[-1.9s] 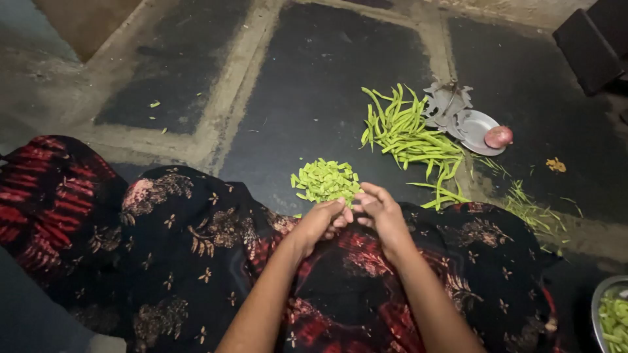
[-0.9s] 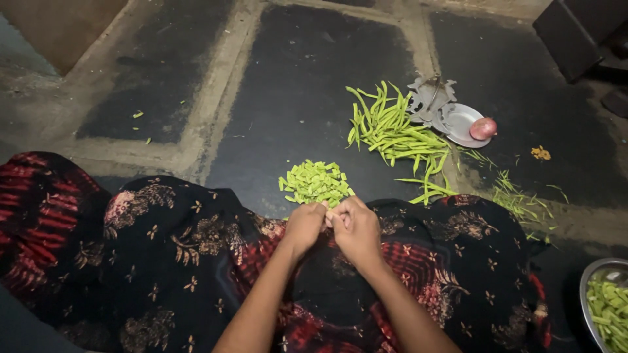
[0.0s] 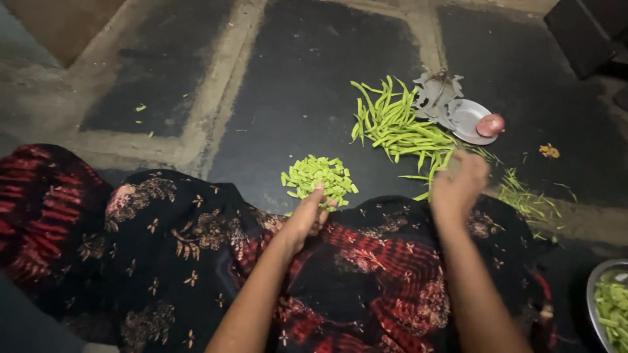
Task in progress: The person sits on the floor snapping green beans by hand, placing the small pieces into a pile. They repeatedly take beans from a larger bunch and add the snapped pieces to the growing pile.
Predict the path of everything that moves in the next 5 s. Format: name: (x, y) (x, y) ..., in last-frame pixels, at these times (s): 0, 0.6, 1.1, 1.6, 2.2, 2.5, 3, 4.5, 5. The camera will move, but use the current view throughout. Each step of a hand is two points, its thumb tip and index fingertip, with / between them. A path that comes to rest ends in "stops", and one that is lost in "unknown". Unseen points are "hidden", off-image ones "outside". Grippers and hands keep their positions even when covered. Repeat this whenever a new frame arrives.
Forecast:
short green bean: (323, 199) (339, 201) (341, 199) (344, 196) (331, 195) (339, 197) (328, 202) (335, 197) (331, 194)
left hand: (319, 184)/(338, 206) (335, 200)/(334, 206) (338, 192)/(342, 209) (340, 193)/(344, 209) (328, 187)/(335, 209) (336, 194)/(342, 215) (325, 197)/(322, 202) (332, 192)/(335, 209) (331, 194)/(328, 195)
right hand: (447, 172)/(457, 157) (342, 208)/(342, 198) (345, 202)/(344, 199) (354, 196)/(349, 196) (349, 190)/(343, 188) (346, 198)/(347, 199) (335, 206)/(337, 206) (342, 200)/(342, 196) (336, 197)/(337, 193)

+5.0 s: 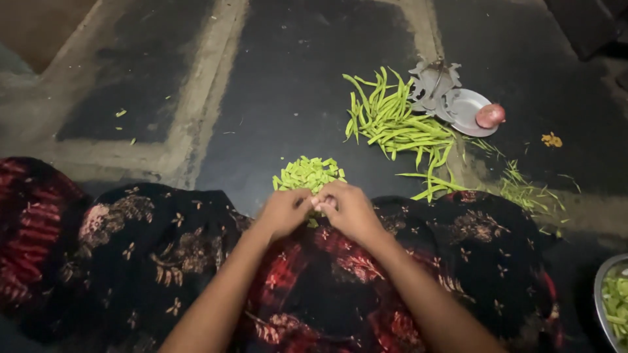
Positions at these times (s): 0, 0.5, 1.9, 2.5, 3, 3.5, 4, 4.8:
long green bean: (427, 192) (427, 192) (427, 192) (413, 187) (404, 175) (328, 224) (326, 237) (319, 245)
left hand: (315, 200)/(312, 200) (316, 185)/(316, 194) (308, 202)/(309, 186) (314, 196)/(308, 195) (308, 189)/(312, 198) (313, 192)/(324, 194) (320, 207)/(332, 208) (326, 206)/(335, 212)
right hand: (320, 203)/(321, 199) (323, 192)/(324, 189) (336, 192)/(328, 182) (420, 185)/(421, 178) (418, 145)/(410, 144) (330, 207)/(316, 212) (354, 201)/(340, 199) (341, 201)/(338, 204)

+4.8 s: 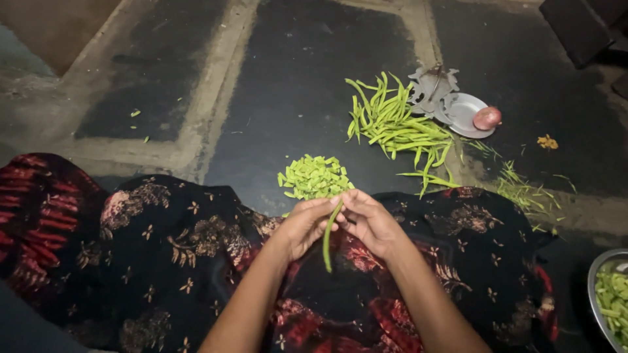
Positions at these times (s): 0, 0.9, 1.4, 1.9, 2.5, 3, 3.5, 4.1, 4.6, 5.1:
long green bean: (328, 235) (325, 233) (315, 222) (307, 237) (330, 214) (334, 213) (336, 208) (344, 205) (333, 204) (333, 211)
left hand: (334, 201)/(343, 206) (329, 202)/(333, 208) (313, 190)/(318, 198) (324, 205)/(331, 208) (332, 213)/(337, 224) (333, 209)/(331, 227) (333, 203)/(333, 219) (339, 206)/(341, 221) (334, 198)/(335, 216) (333, 202)/(339, 223)
right hand: (349, 197)/(346, 199) (336, 202)/(337, 203) (321, 213)/(324, 214) (487, 169)/(523, 164) (342, 218)/(337, 211) (343, 213)/(344, 211) (341, 211)/(340, 208) (360, 200)/(356, 197) (357, 193)/(350, 186) (342, 207)/(343, 208)

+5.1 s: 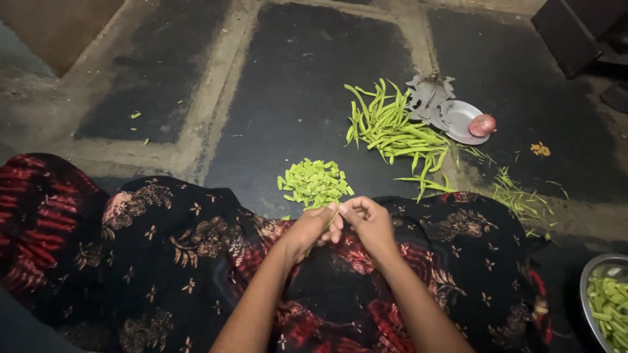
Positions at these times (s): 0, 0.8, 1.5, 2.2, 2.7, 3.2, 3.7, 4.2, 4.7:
long green bean: (335, 213) (322, 207) (333, 213) (331, 210) (333, 204) (341, 209) (344, 209) (344, 208) (334, 208)
left hand: (333, 204)/(340, 225) (320, 196)/(334, 211) (343, 223)/(336, 204) (332, 207)/(338, 214) (330, 205)/(337, 211) (341, 210)/(343, 215) (341, 211)/(346, 217) (339, 211)/(345, 217) (332, 207)/(340, 213)
right hand: (343, 209)/(343, 210) (362, 198)/(360, 195) (343, 216)/(340, 211) (341, 211)/(341, 208) (338, 207)/(336, 206) (348, 209)/(344, 208) (353, 208)/(348, 208) (362, 201)/(354, 201) (359, 190)/(357, 180)

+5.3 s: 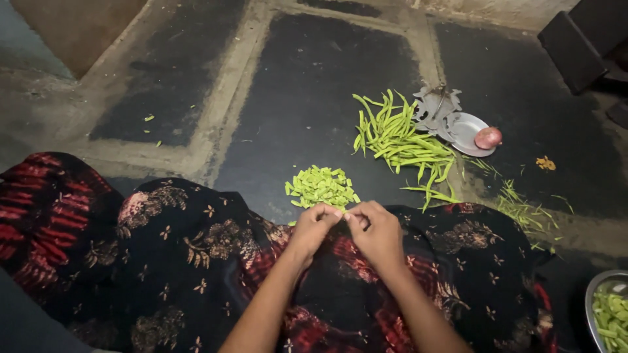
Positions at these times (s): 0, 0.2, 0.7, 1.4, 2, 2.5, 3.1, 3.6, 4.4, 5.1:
long green bean: (342, 213) (344, 214) (331, 216) (326, 211) (343, 219) (344, 214) (346, 212) (344, 211) (337, 217) (327, 211)
left hand: (338, 214)/(340, 216) (338, 217)/(340, 216) (330, 207)/(335, 208) (328, 204)/(335, 217) (341, 217)/(339, 227) (341, 212)/(343, 230) (345, 213)/(347, 230) (340, 209)/(341, 227) (335, 211)/(333, 225) (324, 195)/(337, 221)
right hand: (349, 215)/(352, 212) (346, 219)/(352, 220) (331, 227)/(337, 228) (424, 196)/(449, 183) (349, 224)/(349, 220) (351, 220)/(349, 214) (389, 204)/(385, 200) (354, 214)/(351, 202) (337, 226)/(342, 229) (385, 208)/(400, 189)

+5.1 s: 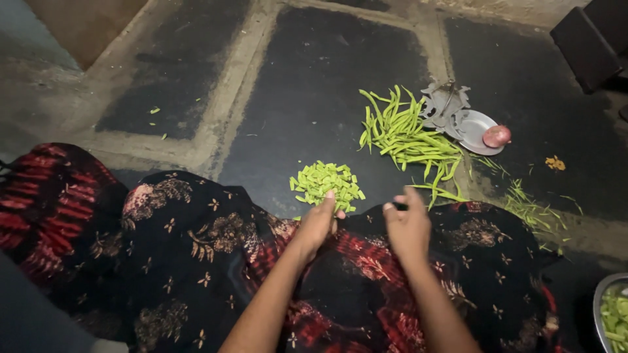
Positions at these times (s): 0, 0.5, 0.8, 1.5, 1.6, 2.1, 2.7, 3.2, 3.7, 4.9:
long green bean: (333, 208) (349, 214) (352, 217) (349, 209) (353, 209) (356, 211) (352, 210) (349, 211) (339, 217) (347, 211)
left hand: (330, 192)/(342, 218) (349, 210)/(349, 219) (351, 215)/(346, 226) (347, 205)/(349, 223) (350, 206)/(352, 224) (352, 210)/(353, 227) (349, 208)/(348, 229) (343, 206)/(348, 224) (334, 206)/(335, 220) (349, 219)/(349, 202)
right hand: (391, 206)/(406, 187) (351, 225)/(353, 218) (355, 224)/(358, 220) (360, 211)/(353, 213) (362, 211)/(353, 215) (367, 206)/(357, 211) (374, 188)/(367, 181) (353, 213)/(357, 212) (342, 225)/(344, 227) (358, 222)/(352, 210)

